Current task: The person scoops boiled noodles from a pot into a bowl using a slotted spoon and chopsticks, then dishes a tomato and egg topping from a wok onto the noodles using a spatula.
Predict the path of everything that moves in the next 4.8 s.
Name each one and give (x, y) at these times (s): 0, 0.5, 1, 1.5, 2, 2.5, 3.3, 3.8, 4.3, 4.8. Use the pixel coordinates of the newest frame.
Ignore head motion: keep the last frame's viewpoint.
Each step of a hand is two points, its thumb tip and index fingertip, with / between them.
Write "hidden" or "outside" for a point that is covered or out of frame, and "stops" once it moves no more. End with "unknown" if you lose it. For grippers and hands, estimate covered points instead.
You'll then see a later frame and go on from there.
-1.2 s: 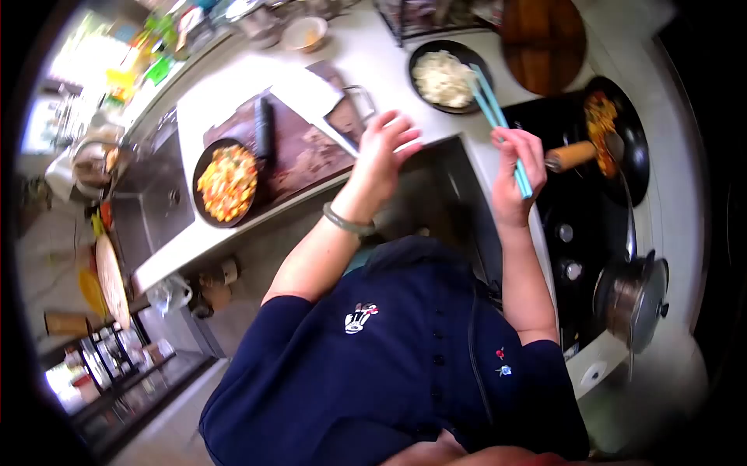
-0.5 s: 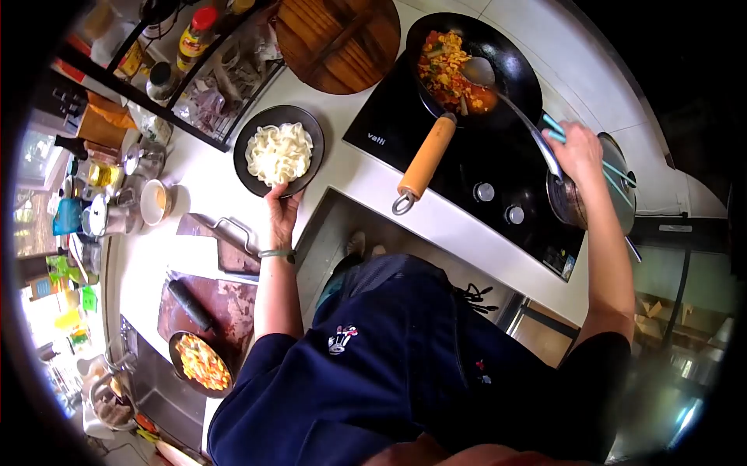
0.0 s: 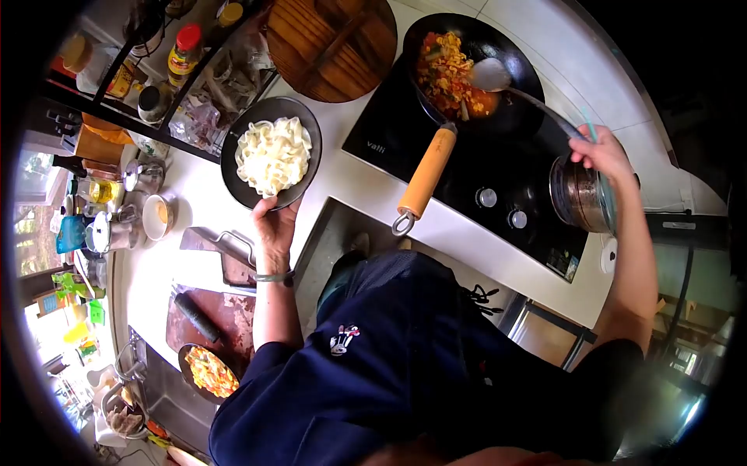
black bowl of noodles: (272, 154) (322, 106) (398, 68) (415, 55) (425, 54) (413, 54) (365, 56) (395, 53) (405, 54) (405, 51)
long metal spatula: (537, 104) (533, 121) (515, 116) (566, 106) (537, 96) (572, 73) (500, 112) (551, 113) (546, 81) (536, 65)
pair of teal chopsticks: (600, 165) (603, 180) (555, 197) (615, 213) (638, 180) (660, 168) (544, 186) (599, 212) (632, 195) (626, 182)
left hand: (275, 199)/(277, 172) (286, 148)/(305, 128) (360, 83)/(377, 76) (387, 65)/(401, 63) (395, 46)/(418, 57) (369, 49)/(394, 52) (320, 61)/(345, 59) (360, 48)/(379, 55) (372, 47)/(392, 52) (366, 50)/(388, 54)
right hand: (573, 143)/(577, 138) (578, 147)/(576, 154) (545, 158)/(538, 162) (613, 165)/(602, 167) (610, 184)/(606, 172) (634, 159)/(626, 153) (535, 142)/(527, 151) (596, 168)/(585, 171) (619, 154)/(605, 155) (607, 165)/(614, 143)

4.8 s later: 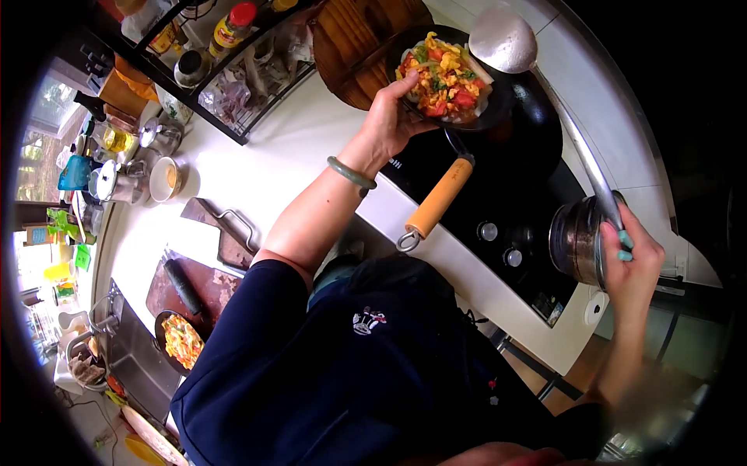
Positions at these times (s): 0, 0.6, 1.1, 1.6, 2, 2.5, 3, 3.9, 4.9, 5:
black bowl of noodles: (447, 79) (410, 71) (404, 75) (418, 80) (420, 83) (420, 85) (415, 86) (398, 87) stops
long metal spatula: (565, 119) (562, 178) (534, 164) (559, 152) (565, 126) (529, 126) (522, 133) (556, 122) (539, 168) (537, 168)
pair of teal chopsticks: (624, 242) (624, 217) (568, 242) (594, 259) (633, 248) (618, 226) (584, 245) (598, 174) (572, 245) (567, 249)
left hand: (414, 71)/(430, 78) (374, 71)/(391, 72) (364, 75)/(380, 74) (381, 75)/(396, 77) (385, 77)/(401, 81) (390, 79)/(406, 85) (388, 79)/(405, 86) (356, 86)/(376, 87) stops
right hand: (610, 224)/(621, 205) (607, 206)/(607, 218) (564, 202)/(555, 209) (598, 215)/(586, 218) (628, 212)/(615, 213) (594, 204)/(586, 203) (583, 201)/(568, 206) (580, 162)/(584, 152) (568, 203)/(561, 212) (565, 209)/(556, 216)

